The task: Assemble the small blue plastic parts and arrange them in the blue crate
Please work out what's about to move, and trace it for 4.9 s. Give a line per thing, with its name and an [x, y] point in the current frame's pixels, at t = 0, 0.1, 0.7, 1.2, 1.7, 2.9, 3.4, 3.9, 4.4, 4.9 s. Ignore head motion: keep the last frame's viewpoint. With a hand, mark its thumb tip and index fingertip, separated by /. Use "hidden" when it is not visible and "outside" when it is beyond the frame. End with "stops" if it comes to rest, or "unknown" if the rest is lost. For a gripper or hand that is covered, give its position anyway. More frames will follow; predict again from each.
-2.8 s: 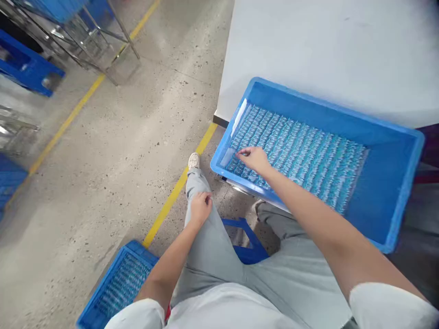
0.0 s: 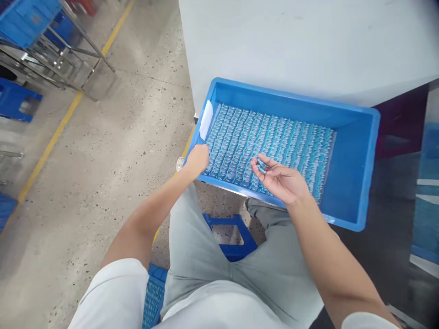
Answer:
small blue plastic parts: [262, 166] [265, 165] [276, 181] [277, 183] [275, 184] [274, 184] [274, 184] [262, 185] [221, 191] [209, 192]
right hand: [268, 174]/[261, 157] [269, 171]/[262, 157] [270, 176]/[268, 170] [270, 177]/[268, 172] [268, 178]/[266, 173] [268, 178]/[266, 173] [268, 177]/[266, 173] [249, 181]/[244, 176] [222, 199]/[213, 180] [212, 197]/[203, 192]

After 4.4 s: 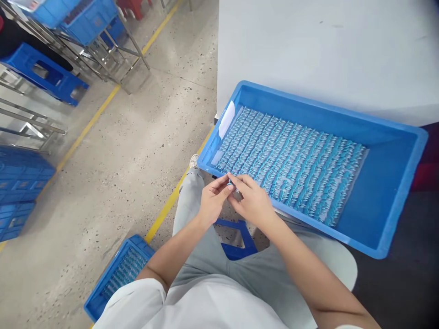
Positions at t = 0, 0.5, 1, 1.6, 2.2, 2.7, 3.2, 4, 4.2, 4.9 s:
small blue plastic parts: [231, 185] [219, 183] hidden hidden [265, 166] hidden hidden hidden hidden hidden
left hand: [233, 188]/[231, 175] [218, 183]/[220, 184] [193, 170]/[196, 169] [188, 182]/[191, 180] [217, 154]/[221, 155] [216, 151]/[217, 151] [218, 151]/[220, 149] stops
right hand: [231, 192]/[225, 173] [222, 187]/[215, 182] [214, 156]/[215, 152] [215, 154]/[219, 153] [268, 167]/[269, 158] [291, 169]/[283, 167] [284, 171]/[278, 170] [277, 175]/[271, 174] [277, 175]/[271, 174] [269, 179]/[266, 178]

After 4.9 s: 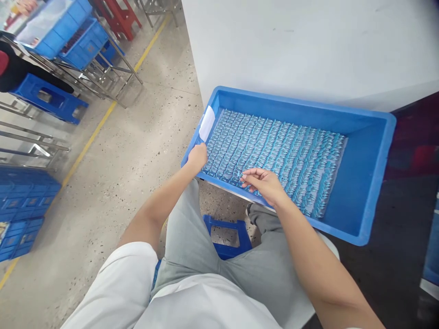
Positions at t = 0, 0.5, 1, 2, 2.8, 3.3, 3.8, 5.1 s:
left hand: [204, 153]/[205, 150] [176, 201]/[178, 199] [183, 202]/[186, 201] [184, 201]/[188, 200] [182, 202]/[186, 200] [198, 160]/[201, 156] [207, 151]/[208, 151] unknown
right hand: [241, 176]/[243, 175] [211, 160]/[213, 160] [203, 160]/[205, 159] [201, 158]/[204, 160] [204, 154]/[205, 156] [253, 184]/[252, 182] [266, 187]/[264, 183] [272, 187]/[270, 183]

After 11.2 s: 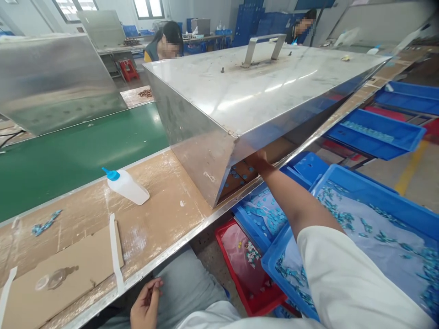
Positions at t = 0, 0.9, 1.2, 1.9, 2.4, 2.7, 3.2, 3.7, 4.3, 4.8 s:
handful of blue plastic discs: hidden hidden [267, 150] [191, 275] [156, 290] [128, 311] outside outside outside hidden
round blue plastic disc: hidden hidden hidden hidden [163, 278] [136, 292] [94, 325] outside outside outside
left hand: [160, 283]/[159, 280] [152, 280]/[151, 276] [165, 276]/[166, 271] [183, 236]/[195, 239] [142, 265]/[151, 258] [125, 283]/[131, 262] [91, 327]/[96, 282] outside outside outside

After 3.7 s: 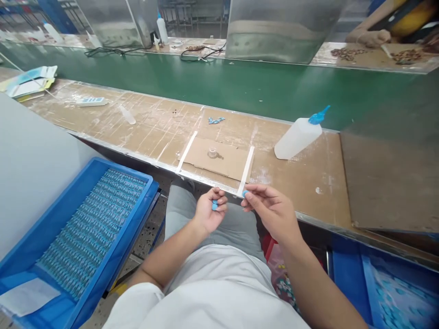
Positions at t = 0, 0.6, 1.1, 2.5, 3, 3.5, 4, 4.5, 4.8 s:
handful of blue plastic discs: [215, 206] [201, 194] hidden [189, 181] [194, 180] [200, 177] stops
round blue plastic disc: [245, 193] [221, 189] [199, 179] [192, 164] [197, 163] [204, 162] stops
tiny blue plastic piece: hidden hidden hidden [228, 151] [228, 151] [223, 137] [216, 146] [215, 148] [218, 143]
left hand: [220, 198]/[216, 192] [221, 193]/[223, 182] [196, 181]/[200, 176] [190, 166]/[190, 160] [195, 166]/[196, 161] [202, 162]/[203, 161] stops
right hand: [247, 195]/[245, 189] [223, 191]/[224, 191] [206, 183]/[207, 189] [231, 151]/[230, 151] [230, 152]/[228, 151] [223, 140]/[225, 137] [217, 146]/[217, 145] [215, 147]/[215, 147] [217, 144]/[219, 141]

